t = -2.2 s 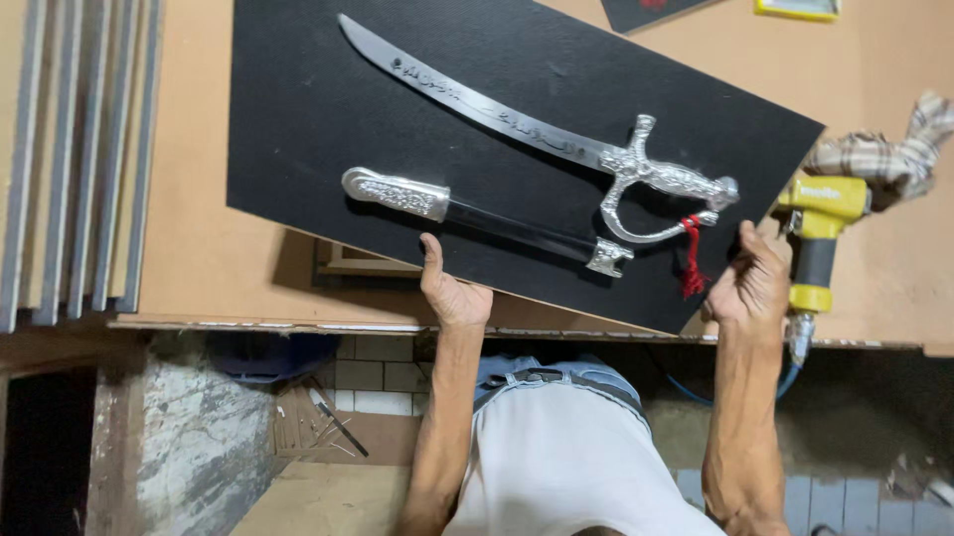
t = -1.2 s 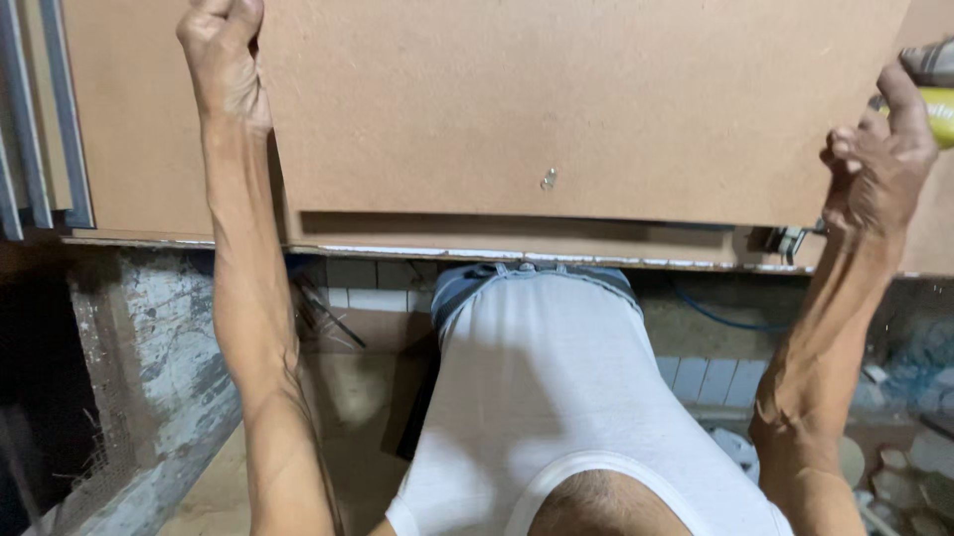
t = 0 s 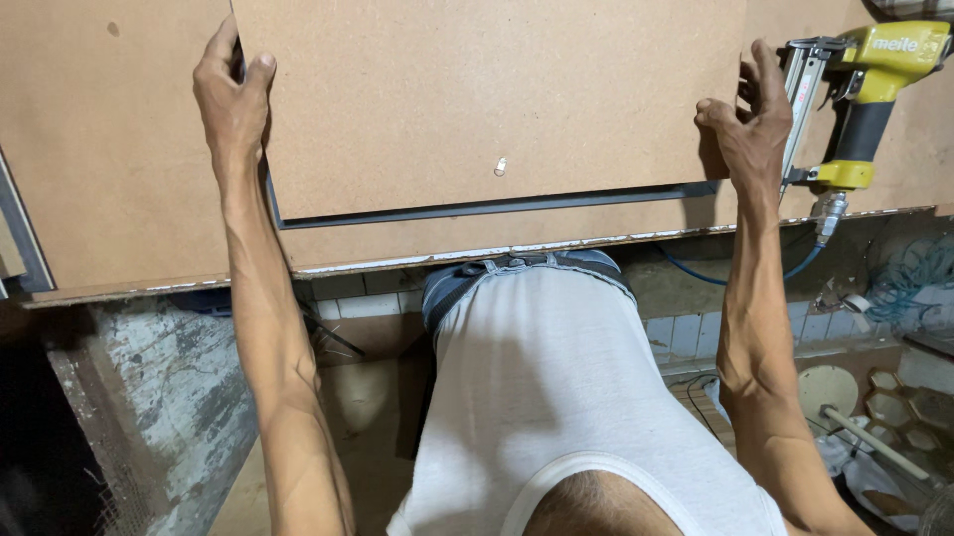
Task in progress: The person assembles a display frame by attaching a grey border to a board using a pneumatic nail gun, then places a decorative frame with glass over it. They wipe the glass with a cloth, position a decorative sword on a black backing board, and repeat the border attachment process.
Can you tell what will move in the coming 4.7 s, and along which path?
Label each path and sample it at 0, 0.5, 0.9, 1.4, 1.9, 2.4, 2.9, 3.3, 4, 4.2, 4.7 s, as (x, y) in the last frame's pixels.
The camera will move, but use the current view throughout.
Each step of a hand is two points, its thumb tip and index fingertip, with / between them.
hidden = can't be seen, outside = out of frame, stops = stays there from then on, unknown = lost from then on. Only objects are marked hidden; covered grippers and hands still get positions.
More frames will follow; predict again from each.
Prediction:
black backing board with mounted sword: (492, 89) (482, 98) (476, 103) (476, 92) (483, 83) (488, 93) (492, 92) (484, 86) (483, 88) (490, 84) (480, 82)
left hand: (266, 62)/(245, 12) (343, 231)/(262, 167) (337, 232)/(263, 171) (334, 231)/(264, 171) (290, 154)/(223, 106) outside outside outside outside outside (494, 6)/outside
right hand: (708, 111)/(755, 55) (692, 199)/(719, 150) (687, 201)/(714, 158) (675, 206)/(704, 159) (705, 112)/(727, 88) (714, 11)/outside (708, 10)/outside (704, 128)/(718, 103) (677, 201)/(691, 171) stops

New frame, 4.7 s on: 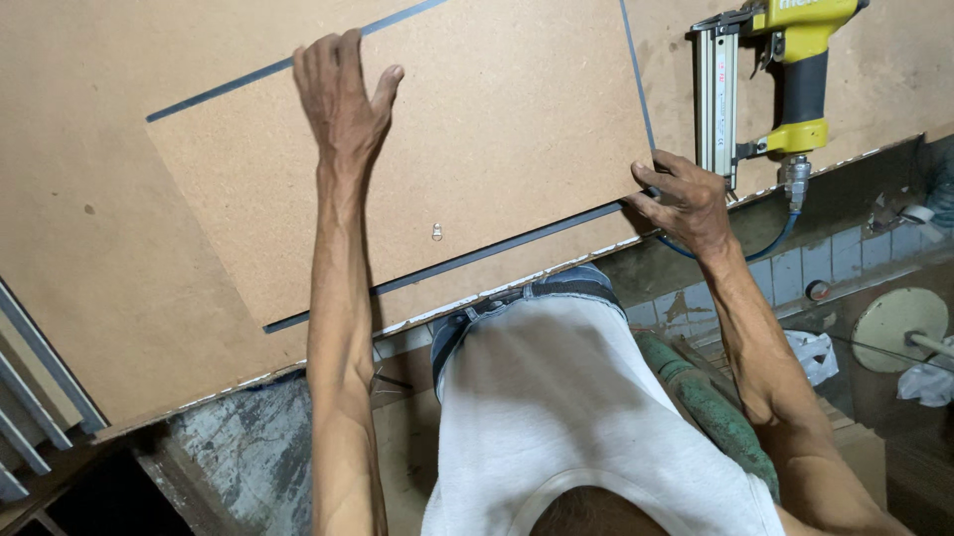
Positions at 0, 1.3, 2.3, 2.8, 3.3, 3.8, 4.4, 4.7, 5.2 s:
black backing board with mounted sword: (408, 146) (431, 133) (421, 147) (410, 149) (389, 163) (397, 176) (406, 169) stops
left hand: (402, 71)/(362, 32) (343, 305)/(261, 275) (337, 306)/(279, 288) (617, 112)/(632, 98) (621, 115)/(631, 102) (623, 83)/(646, 61) (256, 246)/(218, 258) stops
right hand: (631, 201)/(638, 166) (652, 179)/(658, 153) (657, 193)/(668, 159) (626, 211)/(632, 176) (782, 115)/(801, 96) (666, 111)/(668, 92) (644, 107)/(649, 99) stops

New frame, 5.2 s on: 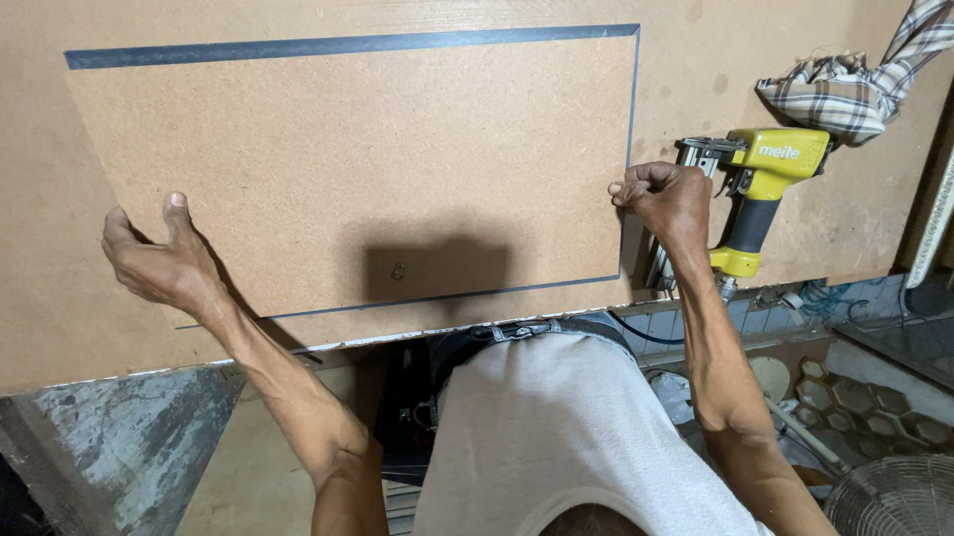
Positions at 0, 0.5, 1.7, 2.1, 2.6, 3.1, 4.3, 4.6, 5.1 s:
black backing board with mounted sword: (376, 171) (371, 168) (348, 170) (358, 172) (362, 173) (362, 179) (343, 195) (344, 181) (385, 177)
yellow pneumatic nail gun: (751, 194) (751, 194) (764, 247) (686, 307) (683, 307) (705, 276) (716, 185) (761, 173) (697, 102)
left hand: (182, 210)/(135, 216) (573, 234)/(590, 144) (580, 250)/(616, 164) (580, 246)/(620, 158) (578, 247)/(621, 161) (588, 233)/(626, 147) (601, 173)/(632, 86) (594, 142)/(597, 25) (265, 105)/(214, 61)
right hand: (618, 184)/(624, 179) (614, 182)/(620, 178) (742, 291)/(747, 267) (698, 335)/(703, 286) (693, 333)/(698, 286) (722, 309)/(727, 259) (744, 229)/(746, 183) (758, 236)/(745, 196) (696, 135)/(698, 116)

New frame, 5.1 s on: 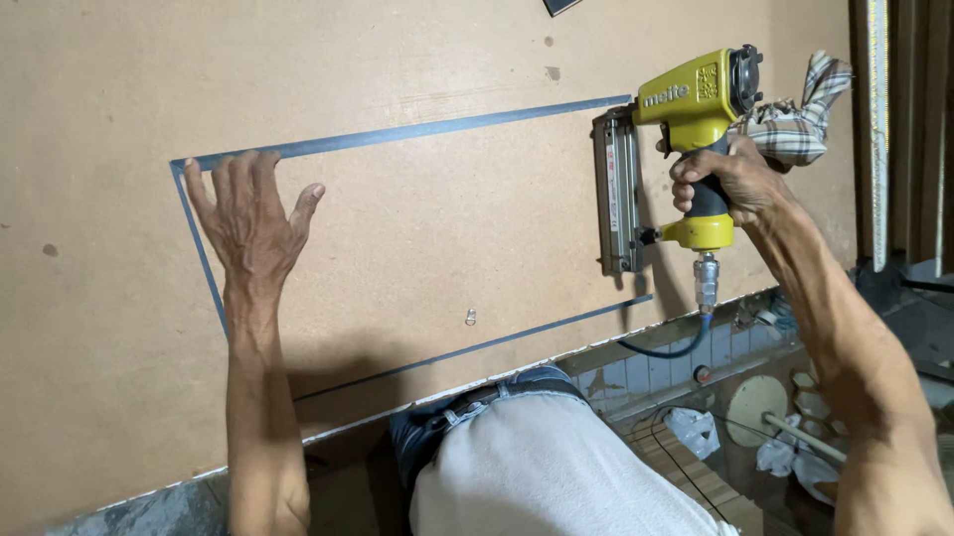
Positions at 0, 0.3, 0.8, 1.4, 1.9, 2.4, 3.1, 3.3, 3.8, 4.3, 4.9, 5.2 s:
black backing board with mounted sword: (425, 246) (430, 247) (419, 259) (416, 261) (426, 248) (421, 243) (385, 245) (379, 251) (373, 253) (382, 238) (367, 242) (347, 245)
yellow pneumatic nail gun: (686, 149) (694, 150) (672, 160) (593, 158) (549, 172) (423, 148) (372, 172) (323, 180) (313, 174) (329, 251) (329, 279) (405, 323)
left hand: (321, 196)/(278, 164) (328, 200)/(275, 181) (333, 201)/(274, 188) (354, 195)/(290, 183) (359, 183)/(306, 165) (356, 162)/(321, 149) (305, 229)/(242, 197) (293, 232)/(264, 224) (293, 230)/(268, 221) (316, 309)/(289, 295) (310, 323)/(297, 308) (309, 339)/(278, 316)
right hand: (689, 173)/(685, 159) (689, 175)/(689, 158) (664, 196)/(657, 177) (596, 192)/(581, 171) (553, 212)/(542, 193) (432, 189)/(413, 160) (392, 217)/(368, 187) (341, 219)/(329, 195) (340, 218)/(319, 193) (355, 296)/(339, 266) (365, 321)/(340, 295) (446, 370)/(413, 332)

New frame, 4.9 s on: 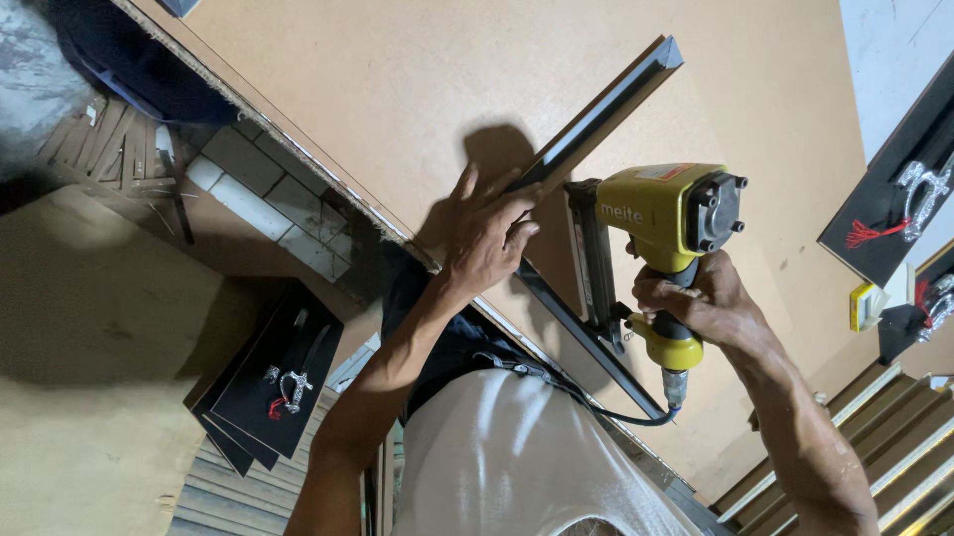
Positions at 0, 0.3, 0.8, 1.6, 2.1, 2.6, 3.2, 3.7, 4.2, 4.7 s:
black backing board with mounted sword: (656, 238) (656, 230) (650, 258) (647, 256) (651, 264) (620, 270) (610, 269) (609, 273) (612, 264) (631, 244)
yellow pneumatic nail gun: (659, 246) (645, 320) (617, 341) (632, 404) (629, 422) (645, 465) (653, 467) (639, 473) (653, 485) (714, 431)
left hand: (538, 222)/(538, 201) (529, 231)/(540, 196) (522, 239)/(542, 225) (556, 301)/(575, 294) (564, 314)/(583, 306) (608, 376)/(630, 366) (609, 382)/(628, 369) (608, 384)/(626, 372) (608, 382)/(628, 372) (604, 315)/(615, 275)
right hand: (649, 295)/(635, 255) (643, 374)/(631, 325) (595, 380)/(598, 359) (610, 432)/(610, 418) (611, 456)/(610, 438) (626, 489)/(628, 476) (634, 495)/(636, 473) (619, 497)/(623, 474) (632, 508)/(633, 494) (703, 435)/(706, 425)

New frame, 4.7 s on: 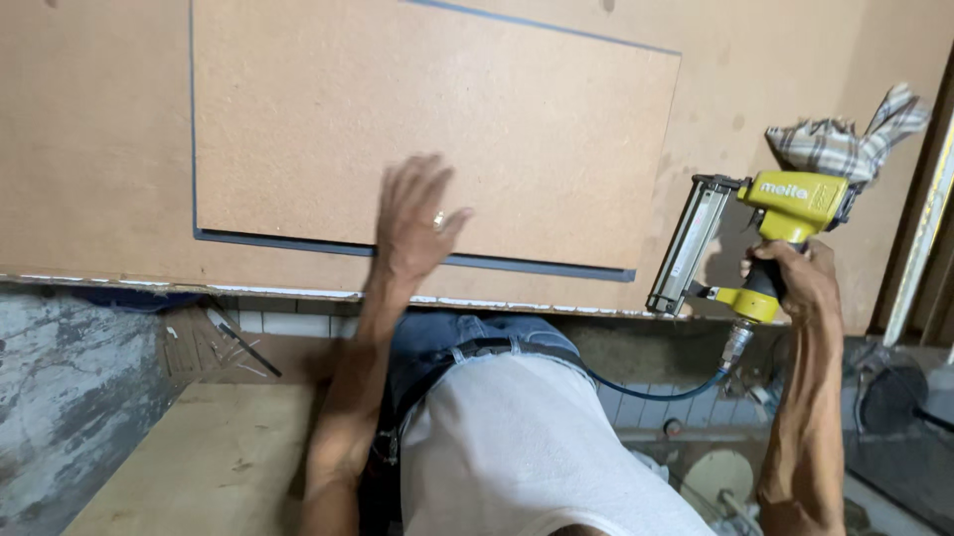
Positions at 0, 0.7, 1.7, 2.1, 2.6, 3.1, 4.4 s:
black backing board with mounted sword: (429, 131) (467, 109) (953, 218) outside outside outside hidden
cream and gold glazed frame with grey back: (429, 134) (468, 112) outside outside outside outside hidden
left hand: (472, 213)/(450, 169) (158, 3)/(183, 37) (894, 35)/(892, 35) outside (945, 79)/(925, 75) (558, 125)/(569, 118) outside
right hand: (760, 248)/(764, 234) (718, 163)/(706, 154) (841, 437)/(838, 434) outside outside outside outside

